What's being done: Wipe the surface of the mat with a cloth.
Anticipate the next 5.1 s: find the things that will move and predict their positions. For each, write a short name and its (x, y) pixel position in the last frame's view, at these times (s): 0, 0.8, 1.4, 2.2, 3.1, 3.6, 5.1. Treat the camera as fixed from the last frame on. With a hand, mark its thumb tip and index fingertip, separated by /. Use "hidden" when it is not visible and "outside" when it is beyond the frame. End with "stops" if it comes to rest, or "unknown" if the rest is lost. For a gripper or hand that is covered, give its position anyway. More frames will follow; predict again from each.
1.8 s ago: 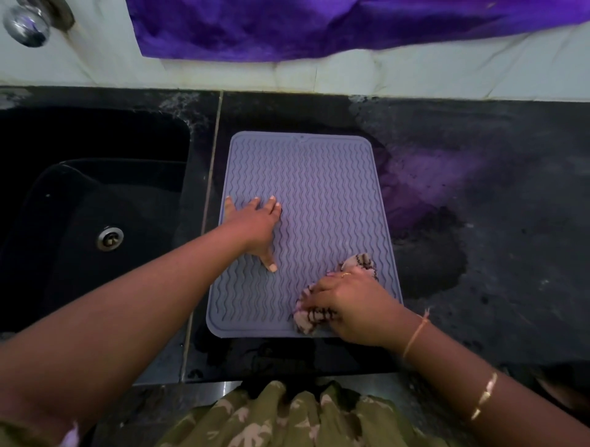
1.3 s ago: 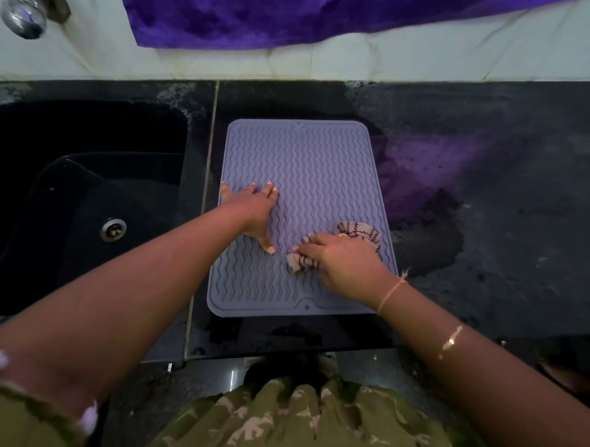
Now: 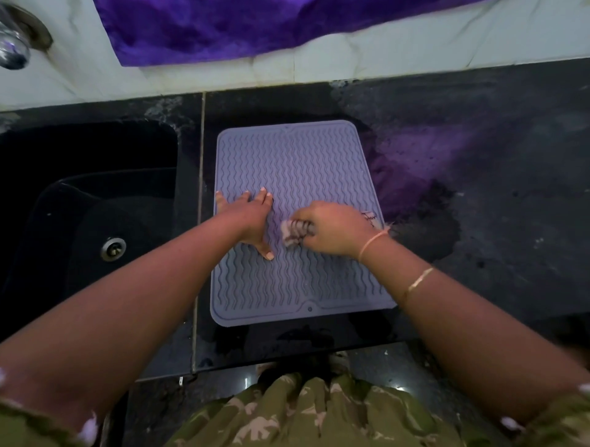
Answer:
pink checkered cloth: (309, 229) (325, 138) (305, 187) (337, 152) (338, 144) (334, 164) (343, 286)
left hand: (271, 259)/(267, 191) (273, 259)/(267, 192) (261, 202)/(273, 140) (262, 183)/(280, 137) (263, 176)/(281, 135) (265, 170)/(282, 137) (277, 254)/(279, 185)
right hand: (302, 234)/(292, 214) (341, 145)/(329, 107) (304, 194)/(302, 172) (342, 124)/(334, 116) (324, 149)/(301, 132) (323, 147)/(299, 130) (347, 304)/(310, 297)

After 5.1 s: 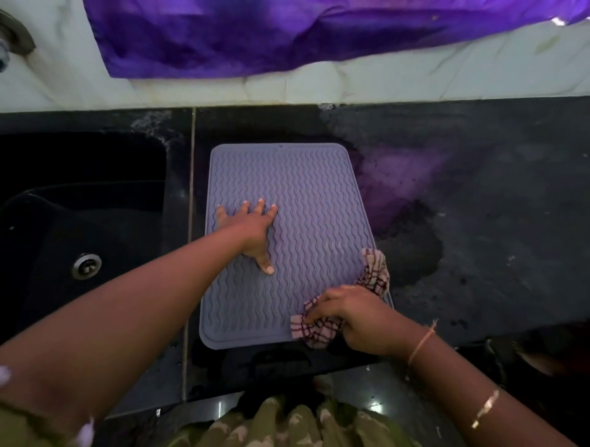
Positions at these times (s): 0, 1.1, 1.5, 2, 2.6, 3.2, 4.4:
pink checkered cloth: (339, 304) (360, 256) (322, 182) (311, 194) (320, 189) (319, 183) (334, 265)
left hand: (271, 272)/(272, 202) (277, 299)/(283, 224) (278, 259)/(281, 231) (274, 223)/(281, 163) (276, 195)/(290, 160) (276, 193)/(290, 158) (288, 270)/(285, 203)
right hand: (344, 323)/(307, 316) (363, 257)/(348, 244) (342, 158)/(352, 145) (314, 178)/(318, 166) (326, 189)/(313, 169) (321, 187)/(309, 164) (344, 277)/(323, 255)

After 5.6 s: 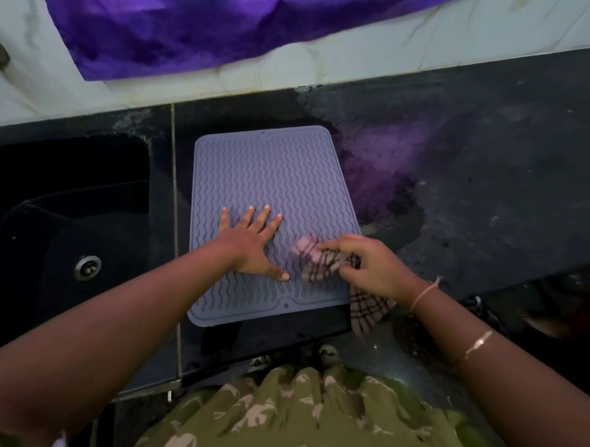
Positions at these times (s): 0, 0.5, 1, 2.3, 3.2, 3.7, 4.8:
pink checkered cloth: (343, 275) (365, 286) (320, 166) (314, 203) (326, 219) (320, 197) (331, 263)
left hand: (289, 275)/(280, 210) (289, 275)/(277, 215) (291, 275)/(275, 218) (281, 200)/(262, 154) (281, 197)/(262, 149) (283, 196)/(260, 145) (295, 219)/(281, 176)
right hand: (340, 269)/(319, 247) (353, 268)/(329, 254) (322, 148)/(321, 126) (319, 174)/(325, 156) (315, 181)/(312, 169) (326, 177)/(328, 163) (331, 262)/(319, 241)

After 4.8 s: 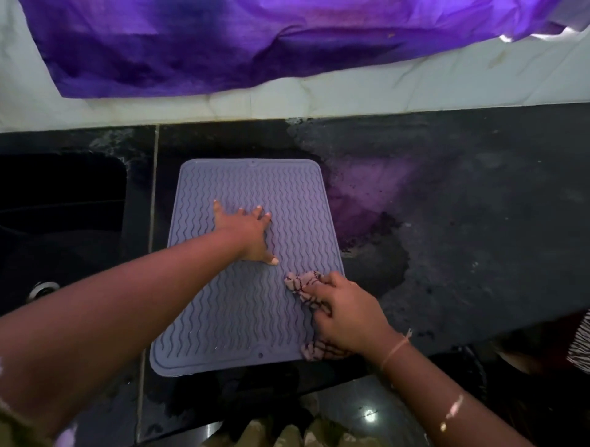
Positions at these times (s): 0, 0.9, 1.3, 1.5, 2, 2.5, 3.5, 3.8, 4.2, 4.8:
pink checkered cloth: (314, 309) (318, 279) (311, 313) (331, 341) (327, 356) (312, 365) (305, 196) (302, 200) (306, 223) (309, 227)
left hand: (279, 256)/(266, 209) (289, 296)/(278, 235) (290, 291)/(278, 234) (291, 291)/(278, 233) (291, 292)/(279, 234) (291, 295)/(278, 236) (284, 232)/(280, 170) stops
right hand: (315, 307)/(303, 284) (309, 245)/(312, 226) (302, 297)/(304, 272) (304, 297)/(308, 295) (312, 310)/(321, 315) (301, 316)/(311, 316) (296, 159)/(305, 152) (299, 162)/(307, 152) (317, 188)/(322, 178) (312, 186)/(313, 176)

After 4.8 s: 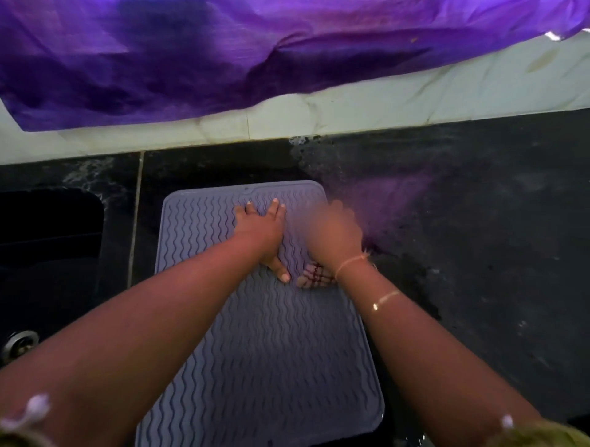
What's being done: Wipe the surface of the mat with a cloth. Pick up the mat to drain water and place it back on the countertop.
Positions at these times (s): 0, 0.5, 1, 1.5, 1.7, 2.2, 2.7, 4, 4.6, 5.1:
pink checkered cloth: (316, 273) (336, 326) (346, 416) (347, 440) outside outside outside (380, 281) (378, 277) (382, 281)
left hand: (289, 279)/(280, 201) (292, 289)/(295, 240) (290, 342)/(294, 268) (287, 376)/(290, 293) (287, 377)/(290, 292) (290, 379)/(290, 296) (277, 383)/(280, 302) (371, 276)/(352, 274) (389, 286)/(358, 263) (379, 287)/(375, 251)
right hand: (319, 224)/(320, 210) (328, 273)/(336, 253) (350, 371)/(351, 352) (351, 404)/(367, 380) (355, 403)/(371, 378) (312, 437)/(321, 440) (293, 418)/(304, 409) (402, 285)/(395, 258) (397, 267)/(401, 243) (385, 283)/(378, 248)

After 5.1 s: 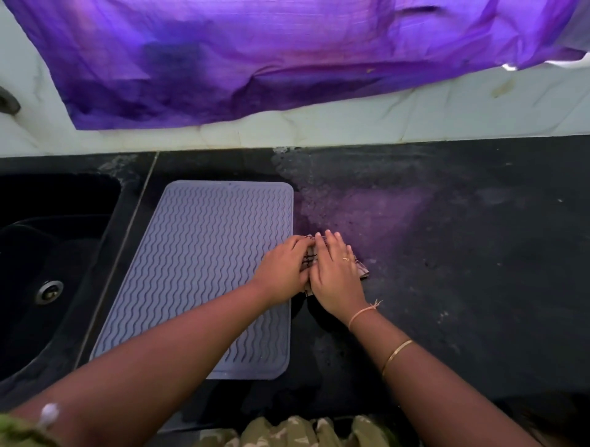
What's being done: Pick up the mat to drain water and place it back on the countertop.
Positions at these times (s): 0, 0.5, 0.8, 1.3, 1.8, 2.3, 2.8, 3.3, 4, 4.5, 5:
purple-grey silicone drying mat: (213, 267) (213, 267) (213, 267) (218, 261) (216, 212) (213, 71) (205, 80) (207, 59) (202, 35) (194, 20) (219, 73)
left hand: (312, 263)/(314, 235) (189, 248)/(192, 241) (164, 366)/(170, 339) (165, 351)/(164, 343) (130, 198)/(142, 183) outside outside outside outside outside outside
right hand: (317, 261)/(318, 233) (261, 260)/(257, 247) (192, 363)/(204, 334) (182, 358)/(196, 344) (220, 199)/(219, 194) outside outside outside outside outside outside

